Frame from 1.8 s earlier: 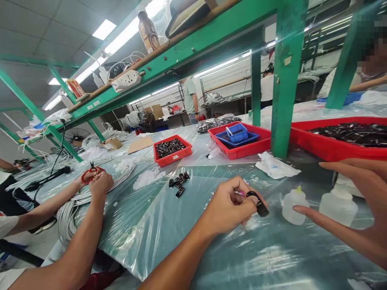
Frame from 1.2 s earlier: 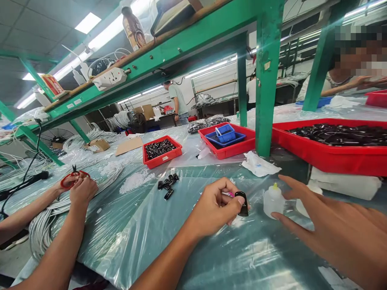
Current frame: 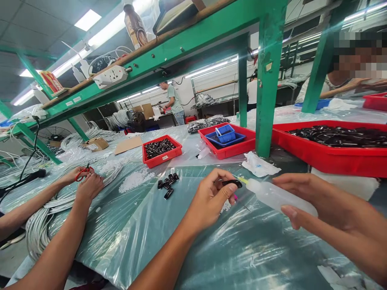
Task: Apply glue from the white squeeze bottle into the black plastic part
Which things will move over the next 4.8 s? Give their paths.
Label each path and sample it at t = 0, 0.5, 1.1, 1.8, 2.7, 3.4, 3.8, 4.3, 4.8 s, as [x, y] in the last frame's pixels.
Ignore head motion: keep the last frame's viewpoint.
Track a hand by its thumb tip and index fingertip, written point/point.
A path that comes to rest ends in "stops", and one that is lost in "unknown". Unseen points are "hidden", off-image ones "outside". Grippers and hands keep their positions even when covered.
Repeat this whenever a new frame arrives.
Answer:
black plastic part: [232, 184] [228, 179] [231, 182] [231, 182] [252, 205] [250, 203] [251, 202] [254, 206] [255, 206]
white squeeze bottle with yellow nozzle: [279, 198] [291, 185] [293, 188] [292, 187] [300, 181] [305, 183] [309, 182] stops
thin pink-handled pick: [235, 197] [232, 194] [235, 196] [235, 195] hidden hidden hidden [228, 187] [227, 186]
left hand: [245, 181]/[232, 183] [237, 177]/[228, 176] [240, 179]/[230, 177] [240, 180]/[230, 179] [267, 211]/[251, 202] [260, 210]/[251, 205] [260, 211]/[255, 203] [263, 214]/[260, 208] [263, 215]/[260, 209]
right hand: [277, 203]/[272, 184] [297, 184]/[282, 174] [292, 181]/[280, 176] [294, 183]/[278, 176] [298, 178]/[287, 169] [297, 188]/[290, 171] [306, 183]/[296, 178] [303, 183]/[295, 179] [304, 184]/[301, 185]

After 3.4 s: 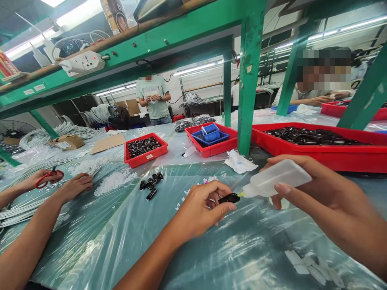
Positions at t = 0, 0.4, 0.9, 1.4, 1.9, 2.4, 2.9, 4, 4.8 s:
left hand: [238, 205]/[231, 201] [239, 206]/[235, 199] [241, 210]/[238, 203] [241, 211]/[239, 204] [241, 210]/[238, 204] [240, 211]/[236, 205] [240, 211]/[233, 208] [241, 210]/[232, 208] [236, 207]/[234, 199]
right hand: [270, 183]/[265, 168] [278, 178]/[270, 174] [275, 178]/[269, 174] [276, 179]/[274, 180] [274, 179]/[269, 177] [275, 176]/[277, 183] [274, 175]/[280, 190] [271, 178]/[267, 178] [275, 174]/[269, 173]

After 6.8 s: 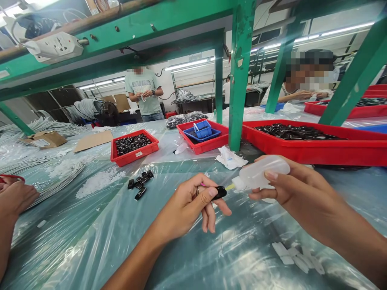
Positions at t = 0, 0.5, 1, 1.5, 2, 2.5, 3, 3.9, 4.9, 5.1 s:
black plastic part: [217, 193] [218, 193] [218, 191] [217, 192] [217, 190] [211, 186] [210, 185] [211, 185] [229, 203] [228, 203]
white squeeze bottle with yellow nozzle: [261, 173] [263, 174] [263, 173] [263, 174] [267, 170] [244, 175] [234, 198] stops
left hand: [225, 183]/[216, 194] [224, 183]/[218, 195] [224, 182]/[219, 193] [224, 182]/[219, 193] [225, 182]/[219, 191] [217, 177]/[215, 186] [216, 176]/[214, 186] [212, 180]/[214, 186] [231, 202]/[231, 206] [231, 203]/[232, 206]
right hand: [262, 170]/[251, 167] [262, 168]/[252, 166] [266, 169]/[254, 168] [261, 169]/[252, 166] [266, 164]/[256, 164] [243, 189]/[240, 171] [230, 205]/[228, 188] unknown

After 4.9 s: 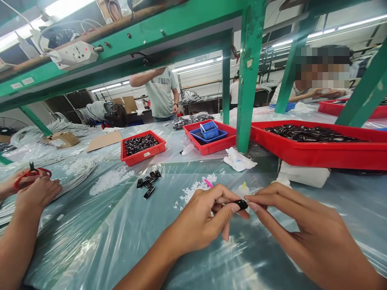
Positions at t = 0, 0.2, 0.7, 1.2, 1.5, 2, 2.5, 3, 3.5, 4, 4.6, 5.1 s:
black plastic part: [238, 205] [237, 205] [233, 205] [232, 202] [218, 192] [209, 185] [215, 183] [215, 185] [218, 188] [220, 190] [223, 194] [223, 194]
left hand: [240, 204]/[240, 208] [241, 205]/[241, 208] [238, 201]/[240, 207] [245, 207]/[240, 197] [228, 194]/[227, 193] [218, 186]/[217, 188] [221, 189]/[219, 195] [218, 190]/[218, 196] [220, 194]/[216, 199] [221, 197]/[217, 201] [222, 203]/[221, 205] [223, 203]/[221, 207]
right hand: [257, 201]/[247, 205] [255, 206]/[248, 206] [251, 207]/[243, 211] [249, 200]/[246, 206] [270, 206]/[267, 212] [262, 192]/[272, 201] [290, 193]/[294, 176] [279, 194]/[282, 189] [277, 194]/[282, 191] [275, 196]/[283, 191] [275, 198]/[285, 196] [274, 199]/[286, 198]

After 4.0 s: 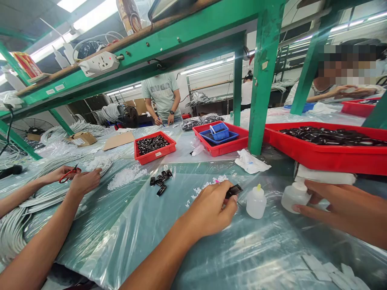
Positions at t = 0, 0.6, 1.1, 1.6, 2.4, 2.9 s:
black plastic part: [233, 191] [236, 195] [237, 196] [237, 198] stops
left hand: [234, 198]/[231, 202] [236, 204]/[235, 206] [236, 205]/[235, 208] [236, 206]/[238, 208] stops
right hand: [292, 201]/[300, 197] [292, 203]/[302, 202] [291, 204]/[304, 204] [288, 203]/[299, 202] stops

